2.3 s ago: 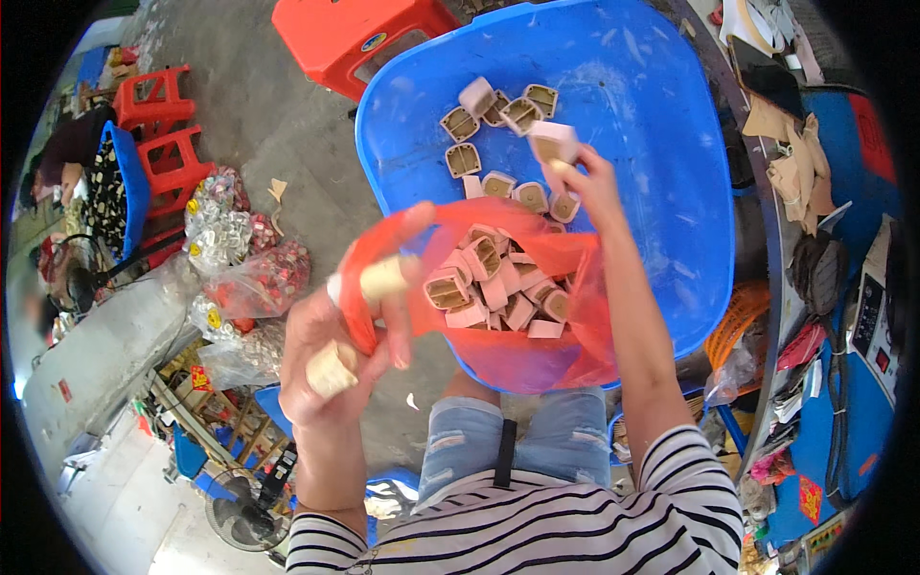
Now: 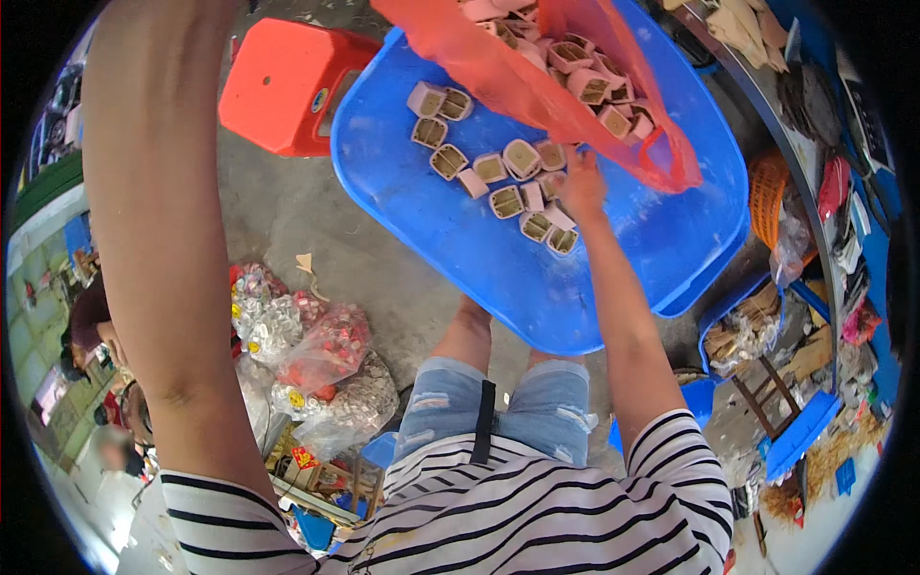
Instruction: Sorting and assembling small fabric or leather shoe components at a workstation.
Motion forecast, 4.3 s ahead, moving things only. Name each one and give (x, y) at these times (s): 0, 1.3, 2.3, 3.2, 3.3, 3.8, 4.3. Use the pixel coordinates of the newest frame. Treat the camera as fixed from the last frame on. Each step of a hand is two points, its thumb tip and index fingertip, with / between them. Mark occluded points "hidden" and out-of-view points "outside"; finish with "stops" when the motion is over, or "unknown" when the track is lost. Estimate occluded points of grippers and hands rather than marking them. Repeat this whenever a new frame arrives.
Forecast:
red plastic bag: (561, 79) (510, 80) (535, 115) (537, 92) (528, 82) (519, 80) (549, 71)
bunch of pink heel blocks: (535, 158) (569, 90) hidden hidden hidden hidden hidden
pink covered heel block: hidden (558, 203) (599, 146) hidden hidden hidden hidden
bunch of pink heel blocks: hidden (571, 240) (571, 240) (567, 253) (576, 247) (539, 39) (571, 24)
right hand: (556, 174)/(567, 137) (567, 116)/(614, 70) (555, 162)/(595, 115) (563, 264)/(569, 226) (577, 264)/(563, 221) (532, 261)/(547, 221) (554, 270)/(575, 252)

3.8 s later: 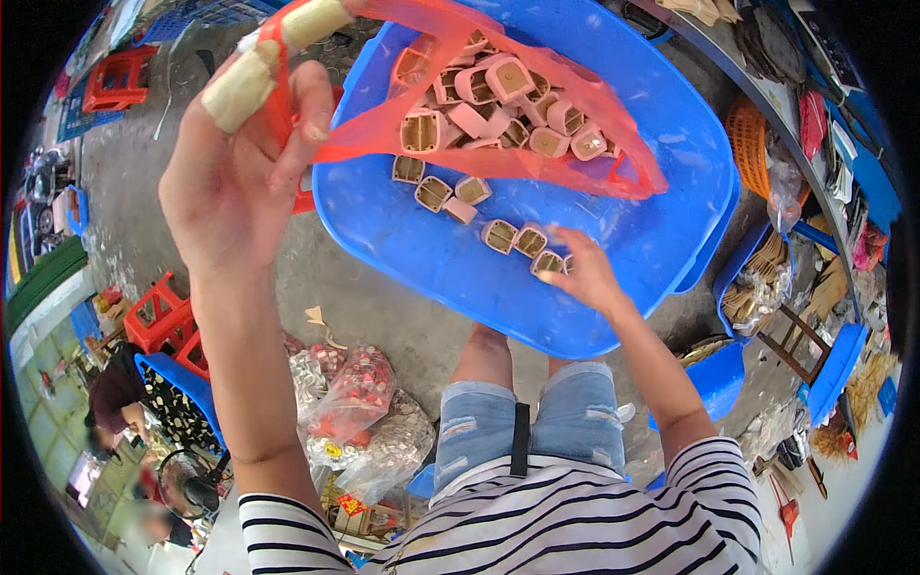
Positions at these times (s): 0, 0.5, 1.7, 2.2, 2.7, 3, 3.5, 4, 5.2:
red plastic bag: (496, 112) (523, 99) (423, 143) (455, 151) (419, 151) (400, 163) (463, 131) (543, 107) (519, 299)
bunch of pink heel blocks: (507, 78) (536, 62) (372, 135) (429, 141) (395, 165) (389, 159) (392, 150) (559, 102) hidden
pink covered heel block: (548, 264) (564, 266) (509, 209) hidden hidden hidden hidden hidden hidden
pair of pink heel blocks: (515, 239) (515, 239) (515, 239) (515, 239) (560, 149) hidden hidden hidden hidden
pair of pink heel blocks: (466, 200) (466, 200) (466, 200) (466, 200) (466, 200) (466, 200) (558, 222) hidden hidden
left hand: (201, 86)/(303, 23) (234, 60)/(335, 9) (215, 37)/outside (263, 29)/outside (205, 58)/outside (225, 56)/outside (249, 74)/(374, 17) outside (498, 423)/(508, 378)
right hand: (543, 275)/(549, 233) (565, 278)/(583, 256) (502, 253)/(522, 159) (506, 252)/(525, 217) (545, 204)/(557, 148) (455, 251)/(468, 209) (555, 231)/(537, 194) (622, 181)/(631, 181) (445, 156)/(399, 136)

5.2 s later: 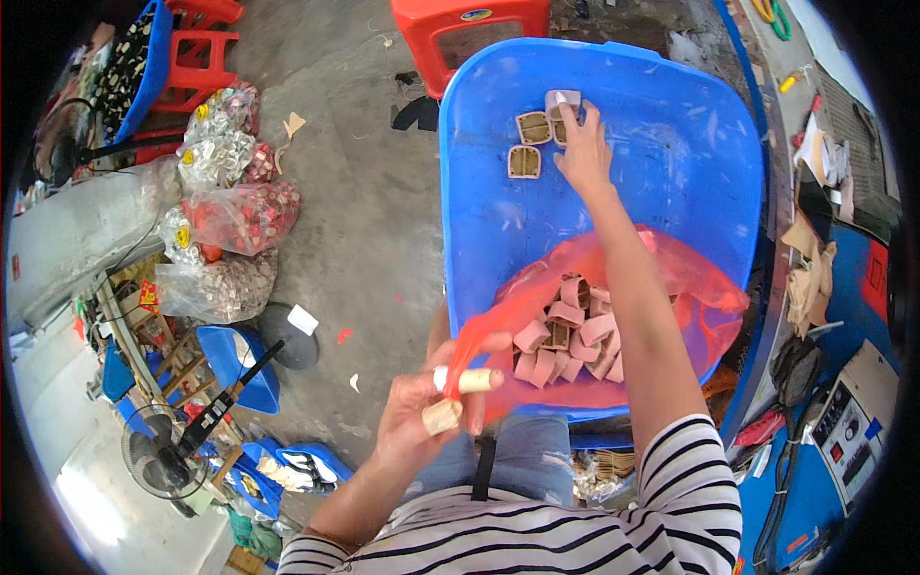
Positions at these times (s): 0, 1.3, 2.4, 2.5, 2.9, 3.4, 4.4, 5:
red plastic bag: (589, 328) (571, 285) (704, 439) (729, 468) (726, 363) (680, 294) (634, 257) (619, 243)
left hand: (451, 410)/(493, 375) (420, 362)/(455, 338) outside/(673, 531) outside/(708, 546) (732, 440)/(766, 404) (687, 289)/(701, 252) (634, 278)/(637, 285) (649, 289)/(646, 282)
right hand: (561, 154)/(563, 104) (514, 173)/(509, 124) (798, 406)/(795, 396) (811, 426)/(805, 416) (706, 392)/(710, 376) (770, 369)/(768, 355) (694, 273)/(672, 277) (668, 228)/(655, 223)

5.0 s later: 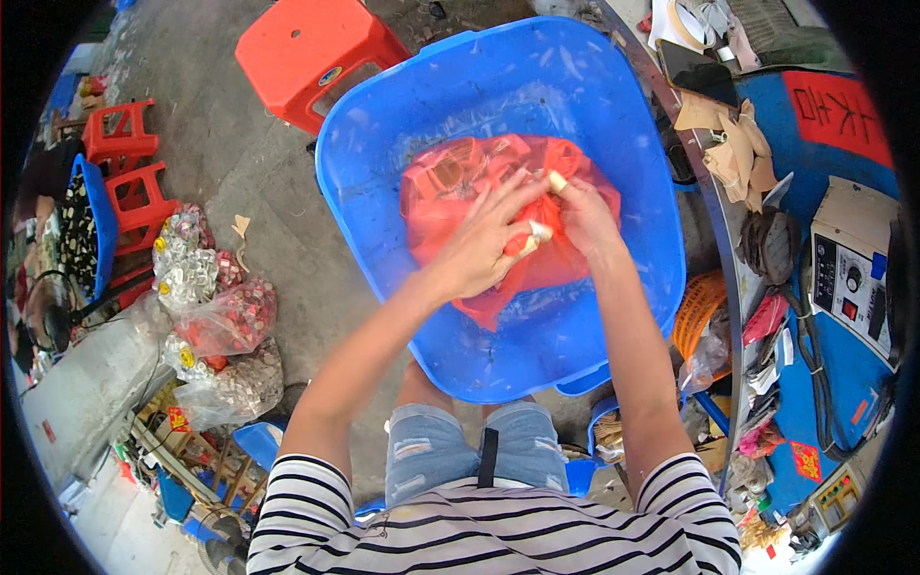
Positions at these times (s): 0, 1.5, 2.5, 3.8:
left hand: (537, 245)/(538, 239) (528, 200)/(533, 210) (516, 206)/(517, 216) (492, 266)/(500, 264)
right hand: (552, 178)/(541, 179) (620, 204)/(608, 197) (540, 227)/(537, 215) (545, 203)/(544, 207)

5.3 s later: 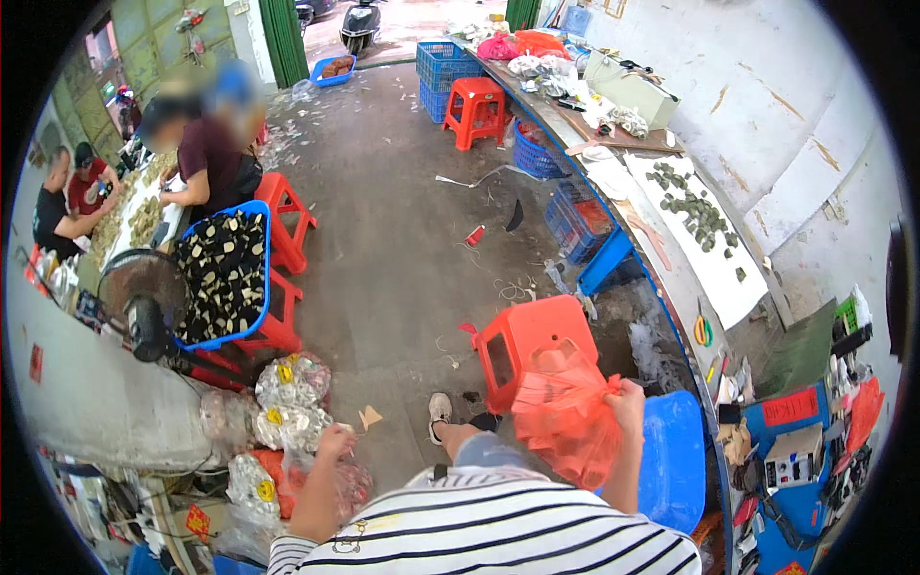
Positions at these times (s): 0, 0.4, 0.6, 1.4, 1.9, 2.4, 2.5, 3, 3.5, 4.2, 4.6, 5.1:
red plastic bag: (565, 417) (513, 256) (498, 214) (529, 82) (553, 50) (558, 59) stops
left hand: (348, 432)/(351, 434) (436, 286)/(446, 295) (445, 234)/(445, 246) (494, 101)/(493, 104) (510, 74)/(511, 79) (508, 41)/(508, 44) (510, 49)/(508, 52) (496, 88)/(497, 94) (509, 97)/(506, 101) (577, 144)/(578, 149) (594, 139)/(593, 138) (588, 149)/(581, 146)
right hand: (606, 398)/(611, 394) (539, 233)/(548, 228) (521, 182)/(528, 176) (539, 59)/(542, 57) (560, 28)/(563, 27) (543, 60)/(545, 62) (526, 67)/(525, 72) (500, 86)/(498, 87) (500, 101)/(500, 105) (533, 169)/(534, 171) (576, 196)/(577, 201) (607, 215)/(606, 216)

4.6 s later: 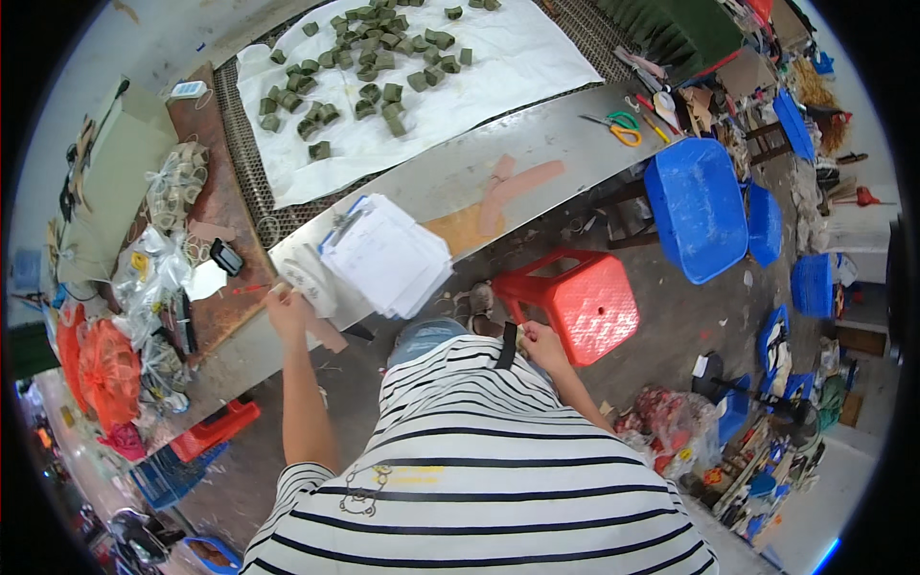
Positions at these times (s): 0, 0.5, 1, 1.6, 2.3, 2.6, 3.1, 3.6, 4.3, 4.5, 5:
white labeled bundle of strips: (308, 279) (317, 274) (301, 268) (288, 272) (463, 388) (469, 413) (430, 348) (521, 162) (513, 143) stops
flat pink leather strips: (510, 188) (510, 188) (510, 189) (508, 186) (478, 200) (349, 250) (307, 290) stops
olive green heel block: hidden hidden hidden hidden hidden hidden hidden hidden (442, 34) (442, 34) (488, 28)
left hand: (295, 289)/(286, 287) (319, 294)/(307, 305) (320, 290)/(295, 287) (305, 292)/(282, 293) (468, 381)/(466, 386) (474, 403)/(475, 406) (451, 346)/(446, 342) (525, 187)/(504, 177) (462, 104)/(438, 89) (451, 88)/(430, 70) (440, 75)/(419, 66)
right hand: (516, 341)/(516, 333) (542, 283)/(536, 281) (534, 193)/(532, 174) (541, 190)/(534, 183) (495, 179)/(481, 172) (364, 246)/(346, 253) (363, 278)/(347, 282) (565, 190)/(559, 191) (519, 64)/(509, 44) (457, 48)/(436, 27) (493, 37)/(482, 26)

